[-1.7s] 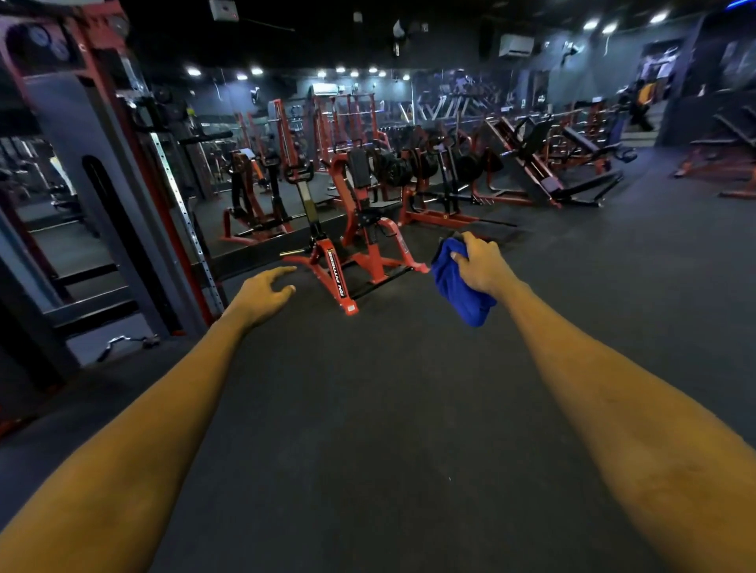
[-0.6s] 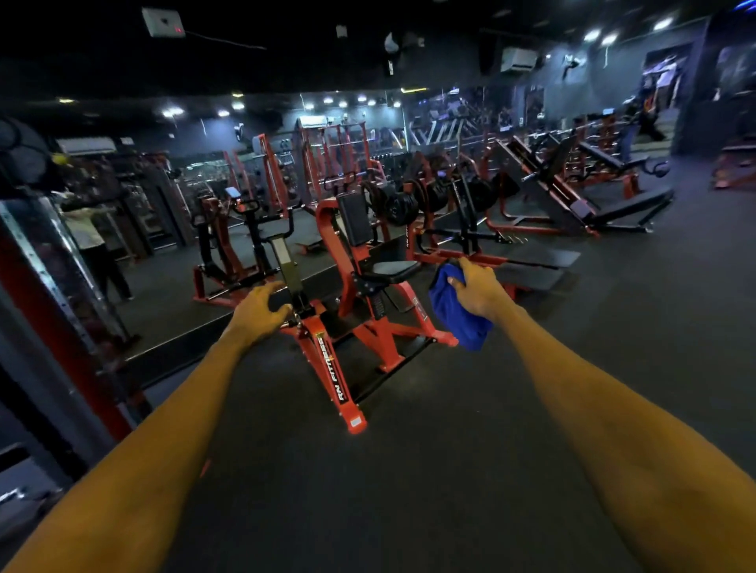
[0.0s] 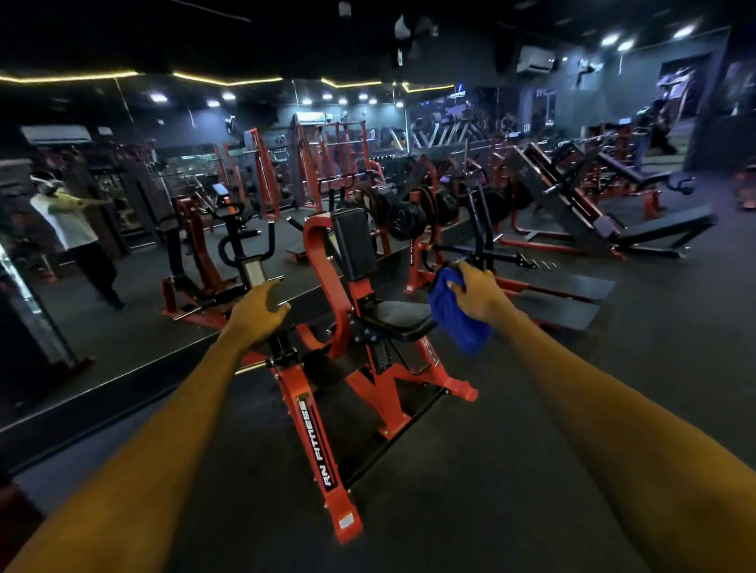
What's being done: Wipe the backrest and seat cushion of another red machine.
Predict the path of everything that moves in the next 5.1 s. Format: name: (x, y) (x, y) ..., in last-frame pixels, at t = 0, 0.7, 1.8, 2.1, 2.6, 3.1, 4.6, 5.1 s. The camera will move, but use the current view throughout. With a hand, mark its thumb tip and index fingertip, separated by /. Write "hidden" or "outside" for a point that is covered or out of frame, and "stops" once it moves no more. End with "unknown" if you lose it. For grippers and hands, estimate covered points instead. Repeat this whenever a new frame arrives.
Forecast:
blue cleaning cloth: (456, 311) (397, 237) (357, 232) (351, 235) (349, 243) (346, 251) (349, 230) (354, 227)
left hand: (292, 309)/(283, 284) (327, 240)/(319, 230) (328, 225)/(332, 214) (328, 221)/(332, 215) unknown
right hand: (452, 280)/(455, 273) (395, 222)/(396, 217) (353, 234)/(350, 220) (348, 238)/(343, 226) unknown

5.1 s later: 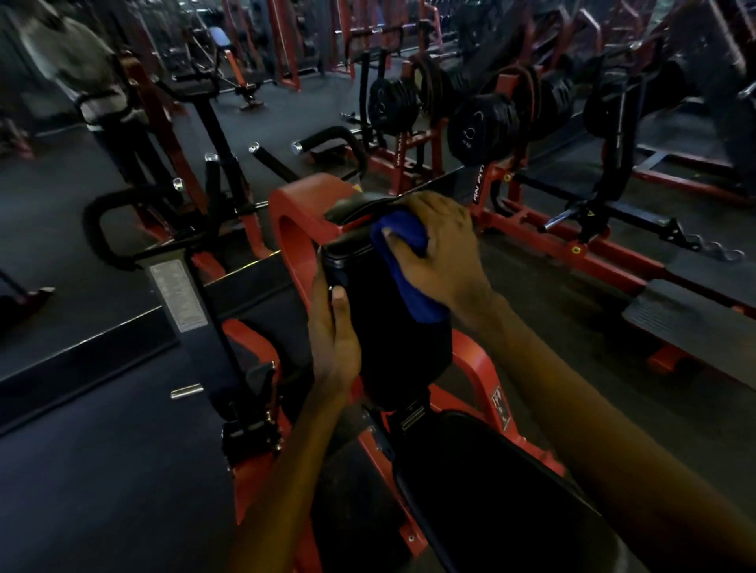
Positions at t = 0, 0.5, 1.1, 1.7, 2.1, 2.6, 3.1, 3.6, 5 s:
blue cleaning cloth: (403, 291) (420, 275) (418, 326) (404, 363) (384, 388) (386, 393) (389, 372) (417, 354) (439, 350)

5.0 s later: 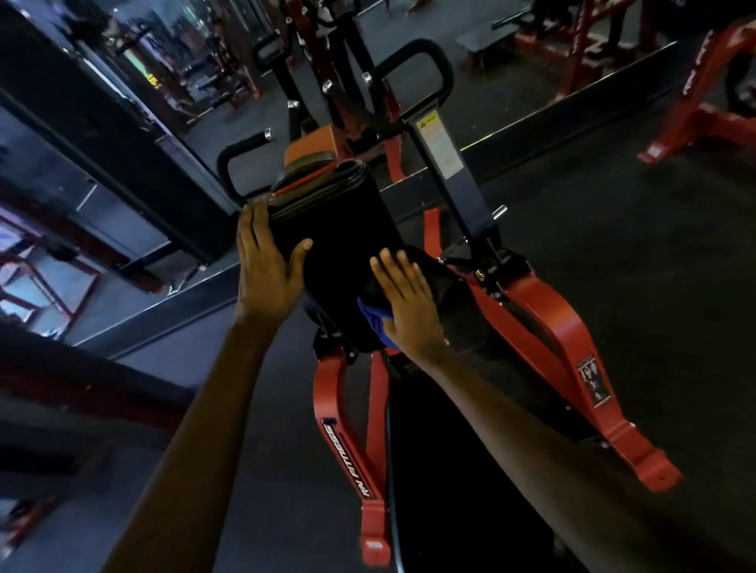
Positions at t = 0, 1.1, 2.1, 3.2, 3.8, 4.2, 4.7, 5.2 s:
blue cleaning cloth: (385, 313) (381, 360) (403, 363) (430, 411) (455, 416) (467, 422) (473, 421) (496, 451)
left hand: (305, 238)/(262, 206) (319, 281)/(277, 254) (325, 298)/(290, 257) (406, 451)/(391, 422) (415, 449)/(395, 429) (423, 451)/(404, 432) (435, 461)/(406, 441) (440, 501)/(412, 479)
right hand: (389, 307)/(385, 255) (387, 360)/(392, 317) (413, 342)/(424, 322) (423, 424)/(426, 392) (438, 404)/(444, 369) (450, 407)/(450, 375) (456, 406)/(451, 375) (487, 439)/(476, 401)

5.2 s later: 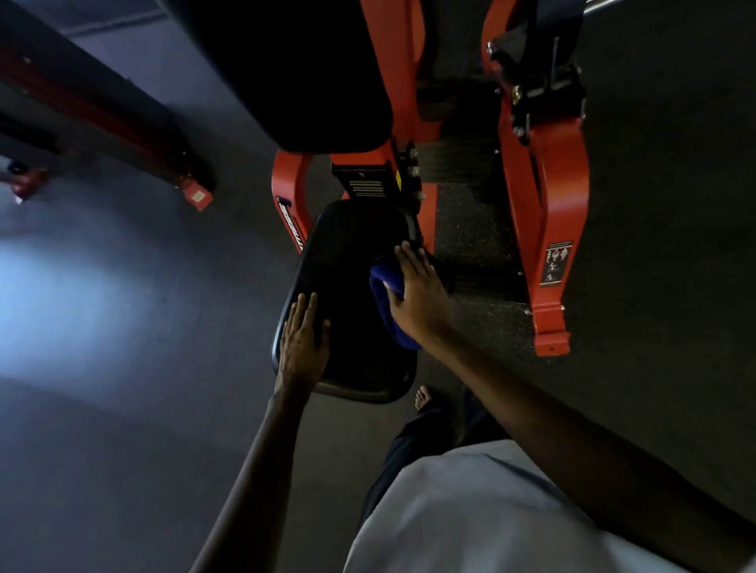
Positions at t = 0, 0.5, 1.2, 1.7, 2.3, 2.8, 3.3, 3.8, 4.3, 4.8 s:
blue cleaning cloth: (395, 302) (401, 325) (396, 373) (360, 386) (358, 401) (367, 394) (344, 383) (283, 366) (286, 359) (297, 341)
left hand: (324, 321)/(308, 294) (324, 333)/(307, 307) (313, 362)/(304, 328) (301, 365)/(290, 333) (279, 358)/(273, 329) (278, 359)/(274, 329) (273, 343)/(278, 314) (232, 330)/(241, 313) (259, 362)/(275, 344) (268, 372)/(275, 343)
right hand: (391, 289)/(402, 251) (395, 315)/(414, 283) (394, 358)/(408, 326) (359, 400)/(345, 360) (365, 412)/(340, 375) (366, 398)/(381, 365) (335, 383)/(361, 356) (270, 380)/(261, 342) (279, 343)/(269, 315) (283, 326)/(278, 301)

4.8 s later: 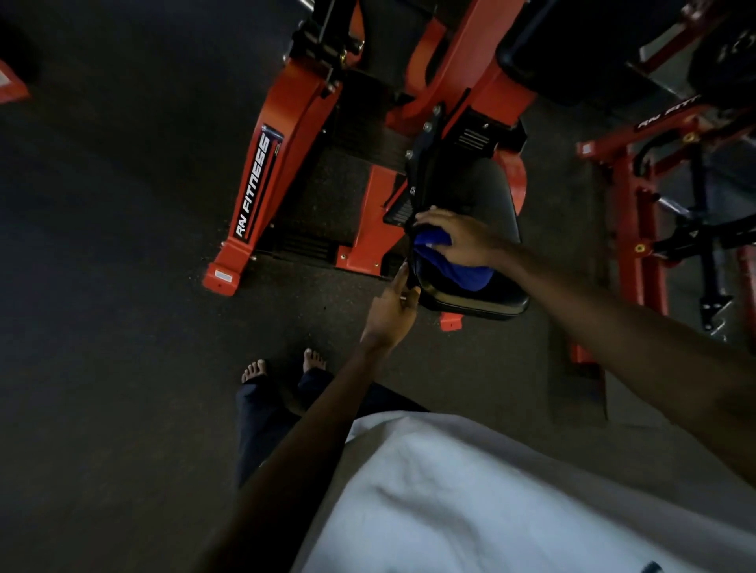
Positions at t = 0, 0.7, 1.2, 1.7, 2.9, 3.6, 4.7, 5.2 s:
blue cleaning cloth: (449, 260) (440, 228) (441, 201) (443, 190) (476, 207) (498, 211) (505, 293) (477, 206)
left hand: (415, 290)/(408, 264) (423, 277)/(411, 253) (427, 253)/(407, 233) (432, 237)/(413, 216) (442, 212)/(418, 180) (445, 223)/(426, 198) (432, 283)/(419, 259) (434, 286)/(419, 263)
right hand: (432, 245)/(417, 221) (416, 211)/(420, 188) (425, 173)/(432, 155) (427, 170)/(433, 152) (468, 179)/(475, 160) (506, 187)/(511, 181) (501, 279)/(502, 253) (476, 179)/(477, 161)

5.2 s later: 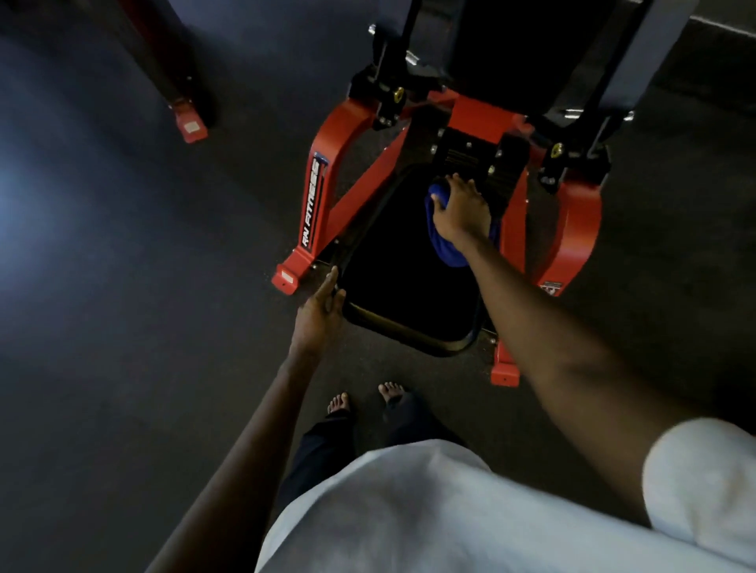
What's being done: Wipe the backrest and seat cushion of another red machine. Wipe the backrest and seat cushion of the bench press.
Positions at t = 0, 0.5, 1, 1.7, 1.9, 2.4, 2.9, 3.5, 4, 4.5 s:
blue cleaning cloth: (445, 227) (405, 266) (396, 282) (436, 349) (417, 343) (412, 334) (450, 343) (280, 259) outside outside
left hand: (338, 293)/(334, 269) (339, 306)/(331, 281) (339, 307)/(334, 283) (339, 307)/(336, 279) (336, 302)/(333, 276) (332, 310)/(332, 283) (334, 310)/(330, 279) outside outside unknown
right hand: (437, 197)/(451, 180) (379, 259)/(375, 234) (368, 273)/(367, 248) (424, 325)/(443, 303) (394, 340)/(398, 304) (392, 347)/(383, 307) (453, 311)/(466, 295) (215, 207)/(255, 190) outside outside

